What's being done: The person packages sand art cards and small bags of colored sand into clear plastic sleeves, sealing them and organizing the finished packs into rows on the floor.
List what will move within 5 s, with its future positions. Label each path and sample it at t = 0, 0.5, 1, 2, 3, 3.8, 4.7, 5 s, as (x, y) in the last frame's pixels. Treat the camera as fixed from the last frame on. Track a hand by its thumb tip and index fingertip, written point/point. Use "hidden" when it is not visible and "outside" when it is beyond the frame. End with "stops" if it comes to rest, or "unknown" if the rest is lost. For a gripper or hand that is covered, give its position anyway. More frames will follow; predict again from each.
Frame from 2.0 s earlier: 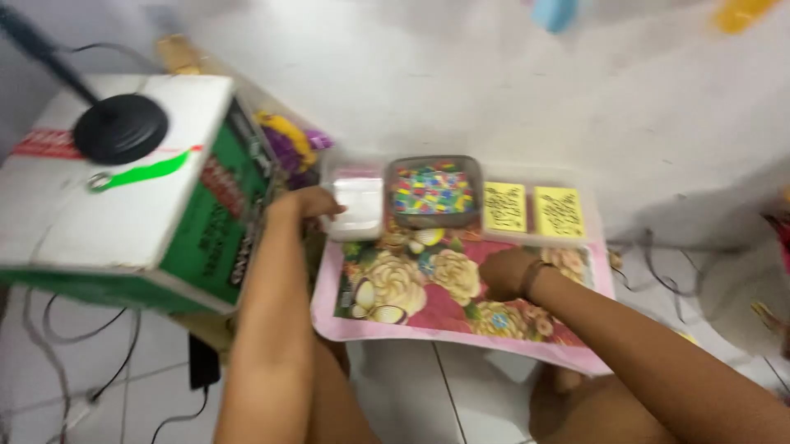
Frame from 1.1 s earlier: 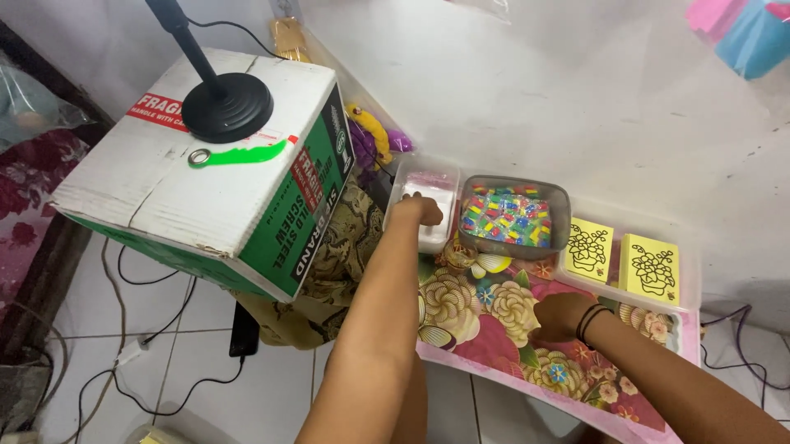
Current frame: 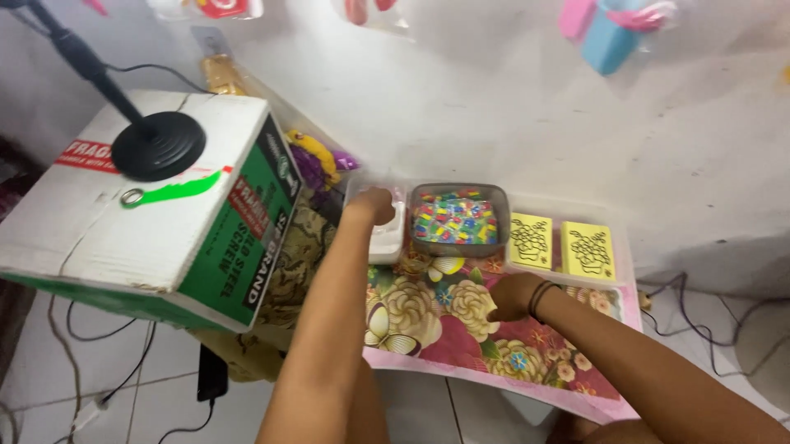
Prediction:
clear plastic sleeve: (384, 217) (472, 220) (495, 269) (495, 262) (493, 258) (489, 260) stops
left hand: (388, 210)/(384, 207) (449, 238)/(451, 238) (467, 267)/(469, 268) (489, 270)/(491, 255) (483, 241)/(480, 240) (483, 236)/(482, 238) (479, 242)/(473, 247) (475, 240)/(464, 240)
right hand: (491, 320)/(508, 309) (483, 283)/(511, 290) (530, 237)/(522, 253) (508, 253)/(508, 257) (517, 233)/(515, 235) (515, 242)/(497, 248) (508, 244)/(496, 252) (524, 226)/(499, 242)

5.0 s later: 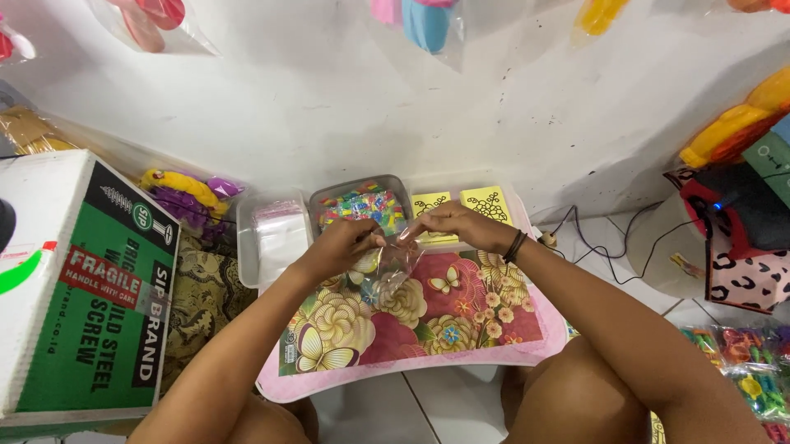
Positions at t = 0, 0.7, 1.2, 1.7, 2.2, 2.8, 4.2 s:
clear plastic sleeve: (390, 268) (389, 252) (391, 246) (379, 247) (380, 248) (367, 243) (364, 218)
yellow sand art card with flower drawing: (434, 216) (434, 216) (434, 216) (443, 214) (443, 206) (435, 190) (423, 184)
left hand: (385, 239)/(377, 241) (388, 247)/(386, 234) (382, 252)/(379, 236) (371, 252)/(372, 237) (372, 252)/(372, 238) (357, 246)/(354, 230) (357, 220)/(347, 200)
right hand: (424, 214)/(408, 235) (419, 209)/(406, 229) (454, 229)/(463, 234) (454, 234)/(462, 214) (458, 224)/(469, 222) (450, 211)/(451, 141) (440, 203)/(439, 185)

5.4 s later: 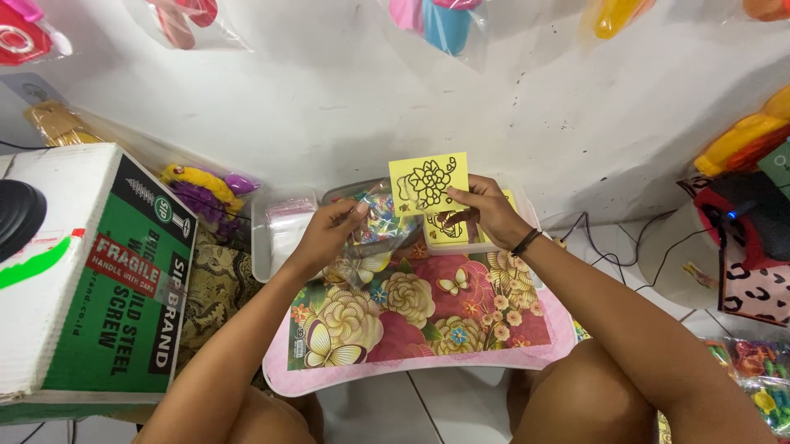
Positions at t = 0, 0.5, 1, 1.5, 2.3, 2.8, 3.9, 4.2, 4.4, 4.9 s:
clear plastic sleeve: (372, 231) (376, 237) (381, 242) (387, 245) (395, 236) (394, 232) (398, 233) (400, 229) (400, 229) (392, 234)
yellow sand art card with flower drawing: (430, 184) (423, 187) (419, 201) (413, 214) (402, 232) (401, 232) (399, 240) (403, 235) (402, 233) (392, 239)
left hand: (364, 206)/(369, 223) (365, 207)/(372, 226) (369, 216)/(369, 231) (381, 235)/(381, 228) (392, 236)/(393, 225) (382, 245)/(384, 226) (385, 249)/(390, 226) (389, 245)/(393, 227) (388, 248)/(391, 226) (375, 251)/(382, 227)
right hand: (452, 191)/(443, 192) (449, 192)/(439, 195) (448, 195)/(439, 203) (432, 207)/(437, 183) (422, 221)/(420, 204) (422, 218)/(422, 208) (420, 226)/(422, 223) (421, 221)/(422, 219) (421, 217)/(423, 211) (421, 220)/(421, 221)

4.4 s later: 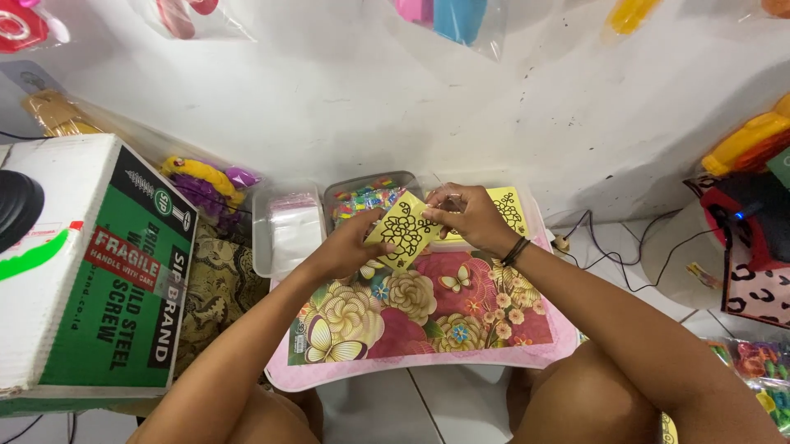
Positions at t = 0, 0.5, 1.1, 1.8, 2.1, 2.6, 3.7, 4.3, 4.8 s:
clear plastic sleeve: (405, 226) (396, 231) (393, 234) (352, 203) (361, 202) (365, 199) (354, 199) (362, 220) (372, 221)
yellow sand art card with flower drawing: (406, 229) (396, 236) (392, 241) (346, 210) (356, 210) (359, 207) (348, 206) (353, 228) (364, 228)
left hand: (392, 245)/(395, 223) (379, 247)/(387, 224) (375, 250)/(384, 227) (340, 227)/(337, 202) (347, 225)/(345, 202) (347, 223)/(345, 202) (342, 221)/(340, 198) (344, 245)/(344, 216) (350, 240)/(354, 219)
right hand: (427, 213)/(428, 207) (426, 217)/(426, 218) (421, 223)/(422, 226) (397, 255)/(381, 239) (371, 286)/(352, 259) (349, 297)/(344, 276) (355, 273)/(350, 274) (401, 292)/(402, 288) (426, 288)/(425, 286)

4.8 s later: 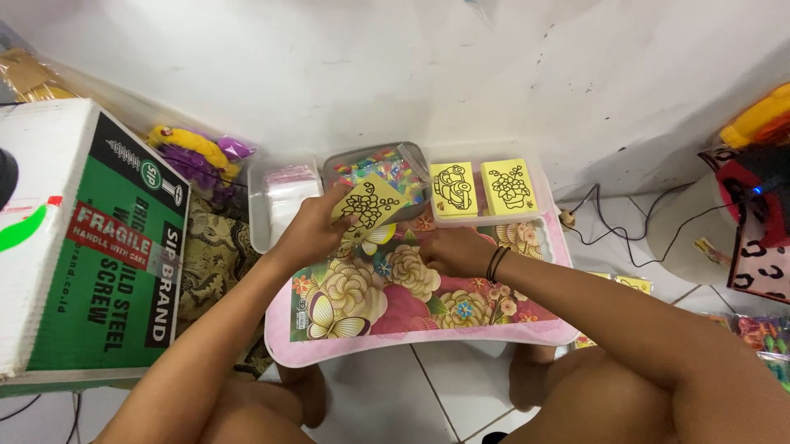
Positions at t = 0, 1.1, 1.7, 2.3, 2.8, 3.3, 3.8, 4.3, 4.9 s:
clear plastic sleeve: (377, 199) (380, 196) (379, 196) (380, 197) (380, 196) (378, 198) (377, 196) (384, 219) (392, 230)
yellow sand art card with flower drawing: (368, 206) (370, 205) (370, 204) (371, 205) (371, 205) (369, 207) (367, 207) (376, 229) (383, 239)
thin small stick: hidden hidden hidden hidden hidden hidden (419, 228) (443, 192) (433, 211)
left hand: (353, 219)/(357, 197) (354, 216)/(361, 192) (353, 216)/(360, 195) (354, 218)/(362, 194) (355, 218)/(361, 194) (352, 218)/(360, 196) (354, 221)/(355, 199) (359, 238)/(365, 211) (368, 247)/(378, 223)
right hand: (431, 268)/(430, 266) (441, 256)/(435, 261) (446, 256)/(436, 255) (425, 267)/(426, 261) (422, 269)/(423, 266) (422, 270)/(422, 269) (431, 245)/(424, 235) (458, 191)/(449, 190) (446, 210)/(441, 208)

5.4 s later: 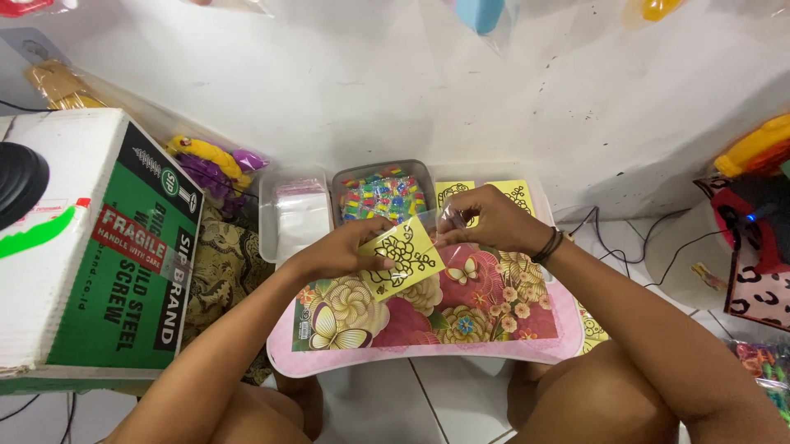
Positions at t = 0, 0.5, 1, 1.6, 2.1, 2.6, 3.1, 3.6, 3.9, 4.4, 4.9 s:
clear plastic sleeve: (411, 250) (402, 239) (392, 205) (389, 213) (389, 212) (394, 215) (399, 221) (399, 223) (402, 222) (400, 220) (403, 214)
yellow sand art card with flower drawing: (401, 257) (397, 247) (391, 216) (390, 227) (390, 227) (393, 229) (399, 234) (398, 236) (402, 235) (400, 234) (403, 227)
left hand: (390, 263)/(397, 240) (385, 257)/(391, 231) (390, 229)/(377, 205) (403, 233)/(391, 216) (406, 227)/(392, 220) (414, 228)/(399, 221) (411, 233)/(405, 224) (412, 234)/(402, 226) (412, 249)/(403, 222) (412, 253)/(401, 220) (396, 237)/(389, 214)
right hand: (441, 243)/(444, 233) (454, 191)/(455, 211) (443, 201)/(434, 192) (424, 222)/(416, 216) (419, 223)/(418, 214) (413, 229)/(408, 212) (421, 212)/(414, 200) (420, 221)/(416, 199) (421, 211)/(417, 193) (419, 212)/(417, 195) (424, 206)/(423, 192)

